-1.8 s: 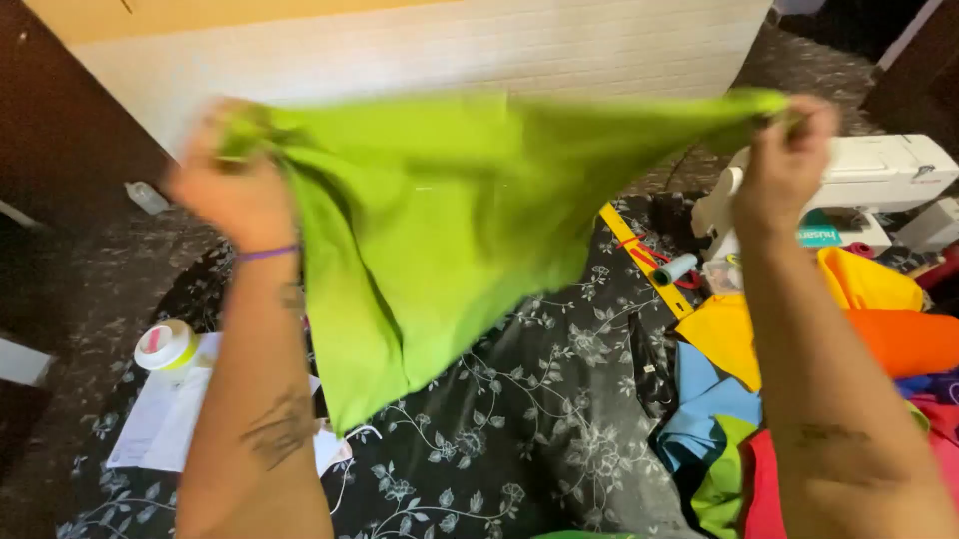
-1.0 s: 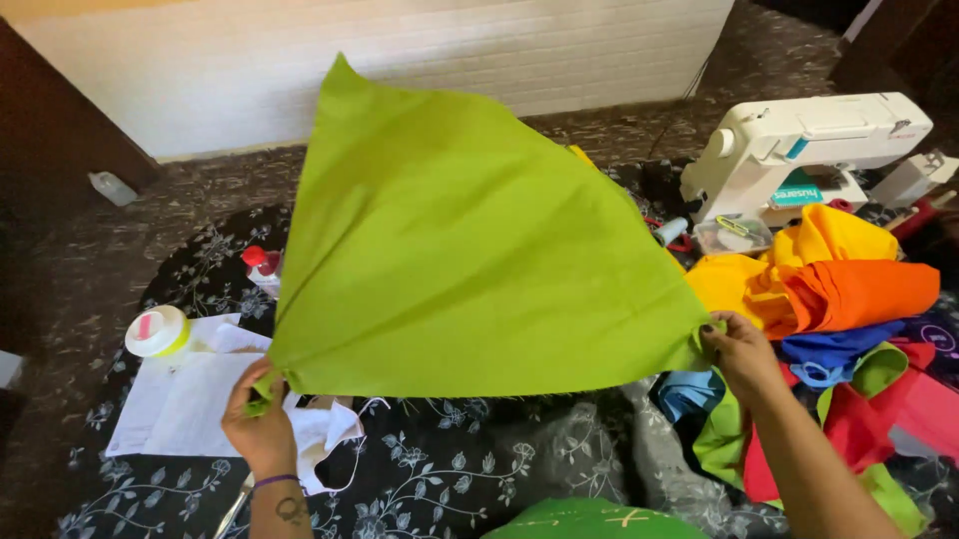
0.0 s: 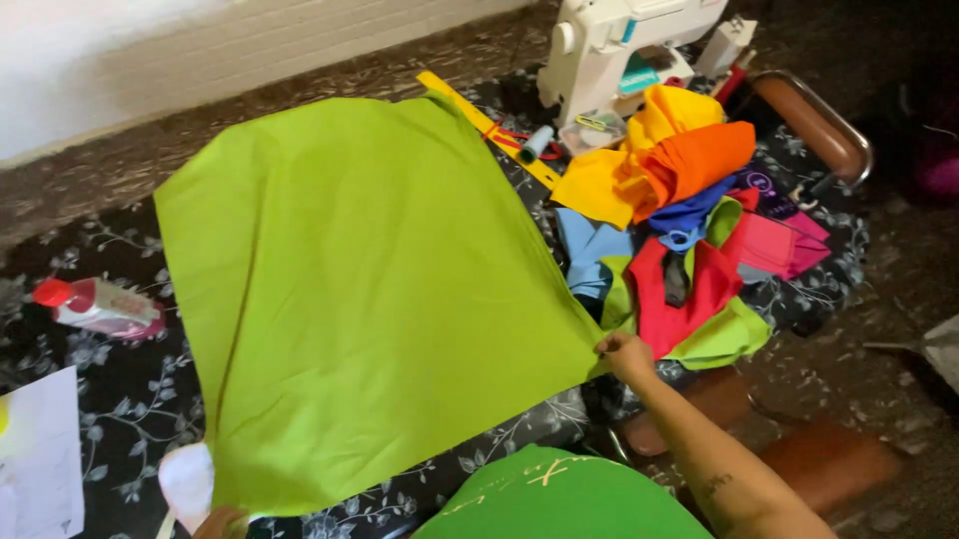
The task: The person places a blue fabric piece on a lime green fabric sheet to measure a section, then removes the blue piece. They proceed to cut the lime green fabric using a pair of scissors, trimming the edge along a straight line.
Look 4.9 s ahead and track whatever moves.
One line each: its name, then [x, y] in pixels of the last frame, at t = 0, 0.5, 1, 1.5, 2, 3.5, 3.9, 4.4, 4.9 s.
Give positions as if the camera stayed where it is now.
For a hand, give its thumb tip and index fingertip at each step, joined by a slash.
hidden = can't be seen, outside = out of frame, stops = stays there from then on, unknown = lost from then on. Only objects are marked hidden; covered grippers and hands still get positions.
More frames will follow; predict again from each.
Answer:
large lime green fabric sheet: [360, 299] [372, 281] stops
blue rectangular fabric piece: [692, 207] [692, 207] [692, 207] [692, 207] [692, 207] [685, 209] [683, 176] [587, 337] [451, 323]
blue hemmed fabric piece: hidden hidden hidden hidden hidden hidden [757, 133] [691, 253] [691, 253]
red fabric piece: [677, 299] [677, 299] [708, 261] [686, 275] [648, 313] stops
small lime green fabric scrap: [716, 338] [716, 338] [735, 323] [754, 307] [736, 333] stops
right hand: [601, 358]/[596, 349] [626, 333]/[628, 329] [658, 300]/[665, 283] [651, 304]/[657, 298] [616, 230]/[610, 219] [672, 218]/[669, 217] [687, 207]/[678, 208] [651, 403]/[601, 356] [508, 336]/[492, 321]

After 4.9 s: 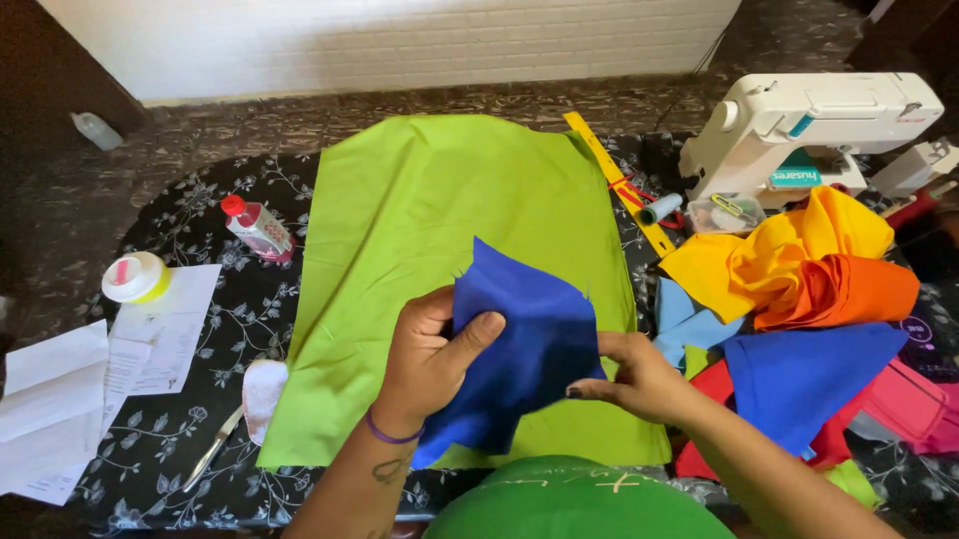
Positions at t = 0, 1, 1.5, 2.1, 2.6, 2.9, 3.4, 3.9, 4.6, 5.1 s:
blue rectangular fabric piece: [517, 352] [535, 413] [518, 165] [539, 269] [529, 317] [531, 327] [532, 329] [532, 335] [535, 345] [538, 342]
right hand: [565, 384]/[554, 364] [666, 381]/[672, 372] [686, 106]/[678, 95] [642, 354]/[624, 344] [633, 431]/[616, 414] [637, 442]/[620, 427] [642, 443]/[626, 429] [641, 446]/[631, 442] [644, 458]/[637, 451] [642, 436]/[646, 415]

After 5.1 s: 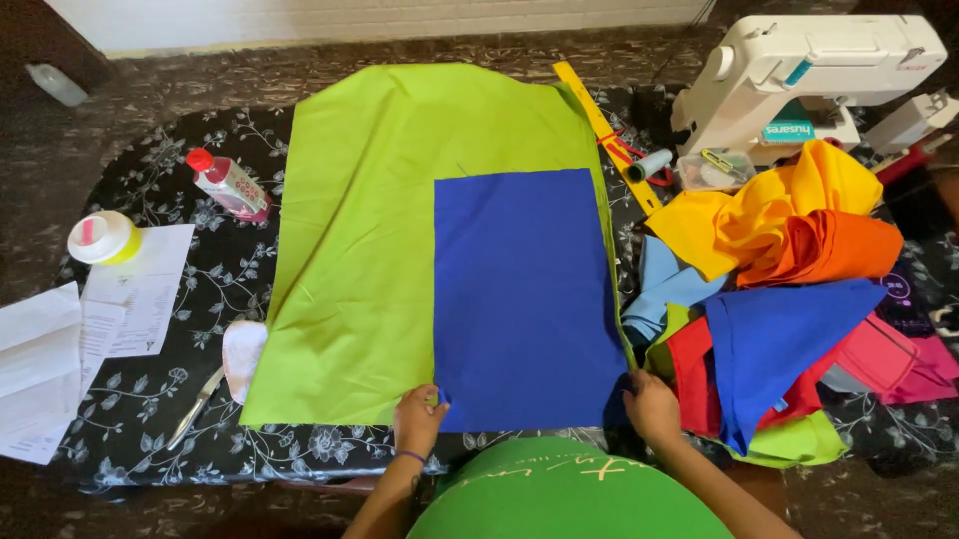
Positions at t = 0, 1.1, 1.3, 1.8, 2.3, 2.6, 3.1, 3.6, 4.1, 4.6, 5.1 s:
large lime green fabric sheet: [417, 247] [419, 247] [417, 250] [407, 272] [406, 278] [406, 278] [411, 271] stops
blue rectangular fabric piece: [524, 299] [527, 295] [527, 295] [527, 295] [527, 295] [527, 295] [521, 325] [566, 279] [839, 240] [832, 247] [832, 247]
black scissors sheath: hidden hidden hidden hidden hidden hidden hidden hidden hidden [627, 270] [613, 246]
light blue fabric piece: [667, 287] [667, 287] [667, 287] [667, 287] [667, 287] [667, 287] [667, 287] [667, 287] [667, 287] [695, 269] [742, 235]
left hand: [446, 404]/[437, 388] [343, 399]/[336, 412] [337, 412]/[330, 422] unknown
right hand: [627, 392]/[632, 372] [627, 400]/[638, 405] [630, 400]/[640, 406] [637, 445]/[643, 449] [621, 439]/[645, 450] [629, 435]/[653, 416] [617, 429]/[623, 430] [665, 309]/[652, 291] [795, 318]/[821, 289] [676, 332]/[683, 332] [617, 282]/[629, 267]

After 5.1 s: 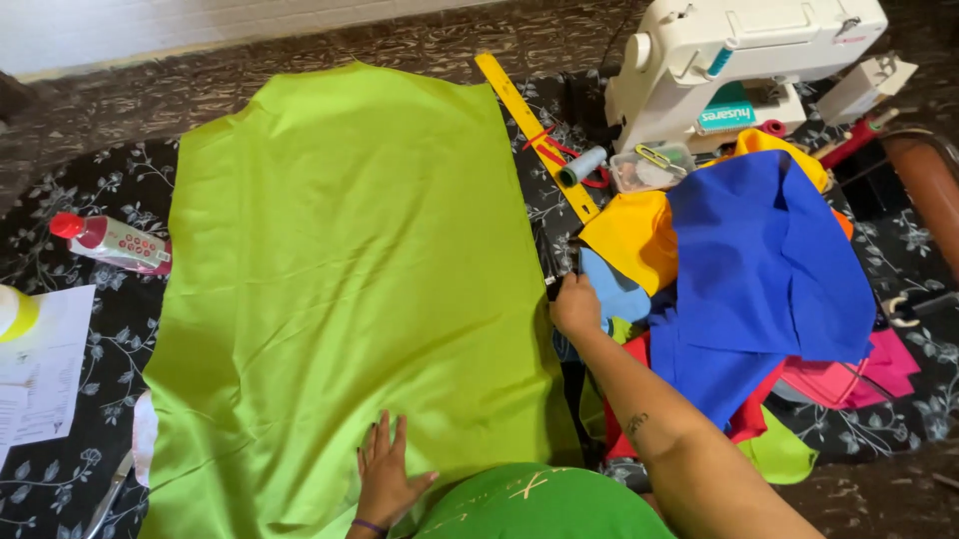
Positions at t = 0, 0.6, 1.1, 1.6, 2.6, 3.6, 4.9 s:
large lime green fabric sheet: [360, 292] [360, 292] [360, 292] [360, 292] [351, 304] [329, 288] [321, 328]
metal scissors: hidden hidden [573, 395] [629, 408] [568, 479] [516, 481] [586, 507]
black scissors sheath: [550, 262] [570, 269] [554, 336] [595, 278] [603, 305] stops
left hand: [437, 475]/[402, 415] [496, 401]/[476, 358] [538, 272]/[548, 275] [544, 216]/[568, 221] [483, 367]/[463, 315] [430, 310]/[423, 288] [535, 509]/[558, 462]
right hand: [556, 302]/[568, 284] [578, 290]/[588, 291] [574, 380]/[575, 346] [639, 439]/[619, 408] [584, 498]/[579, 512] [521, 513]/[525, 469] outside/[589, 521]

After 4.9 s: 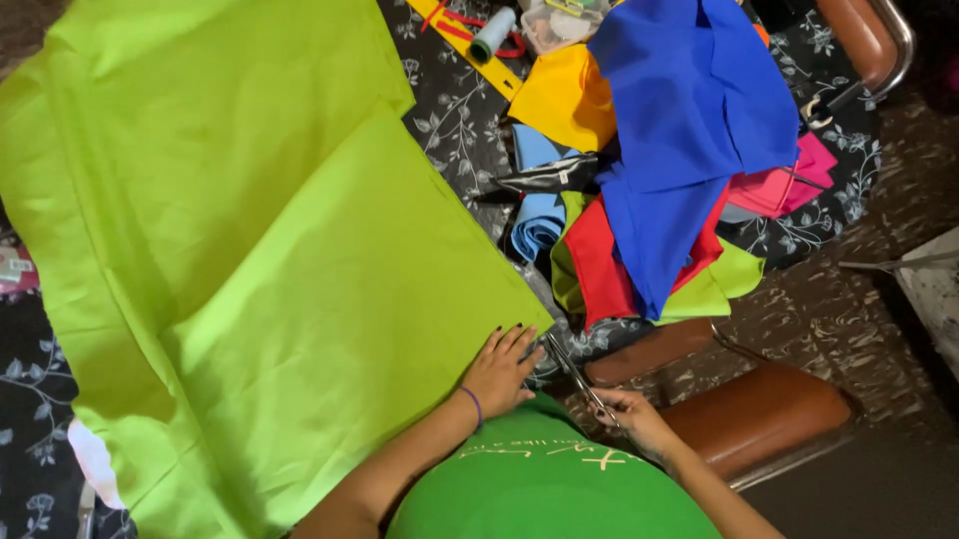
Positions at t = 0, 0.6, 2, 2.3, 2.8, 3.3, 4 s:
metal scissors: [578, 379] [577, 376] [566, 357] stops
right hand: [594, 417]/[584, 390] [591, 408]/[588, 385] [575, 386]/[576, 364] stops

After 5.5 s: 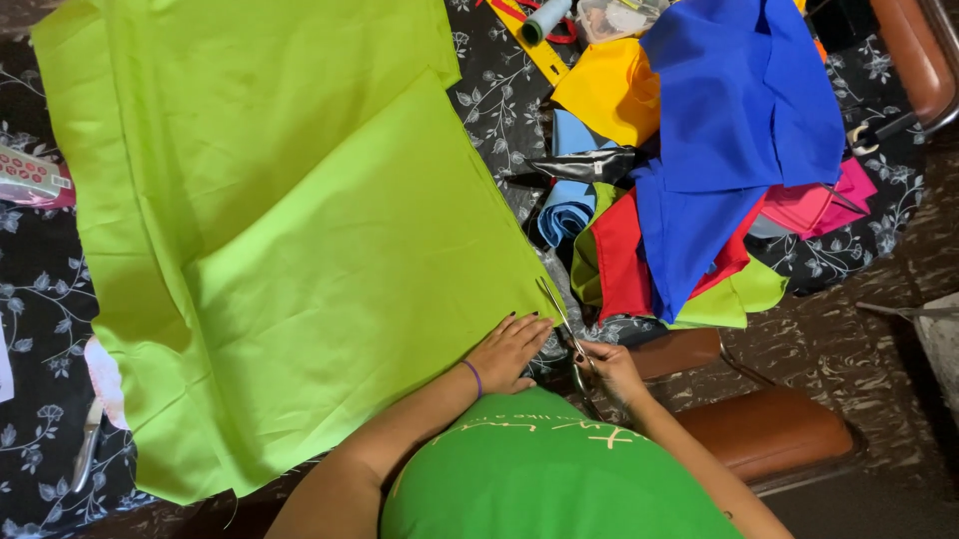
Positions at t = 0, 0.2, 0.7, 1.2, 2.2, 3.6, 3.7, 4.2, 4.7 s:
left hand: [535, 385]/[553, 329] [534, 385]/[553, 330] [534, 386]/[553, 330] [535, 382]/[554, 330] [546, 389]/[555, 331] [544, 383]/[556, 331] [545, 383]/[556, 330] [524, 382]/[546, 351] [533, 350]/[545, 326]
right hand: [570, 358]/[573, 341] [571, 359]/[574, 339] [572, 359]/[575, 338] [575, 359]/[577, 342] [563, 339]/[565, 320] [570, 334]/[569, 319] stops

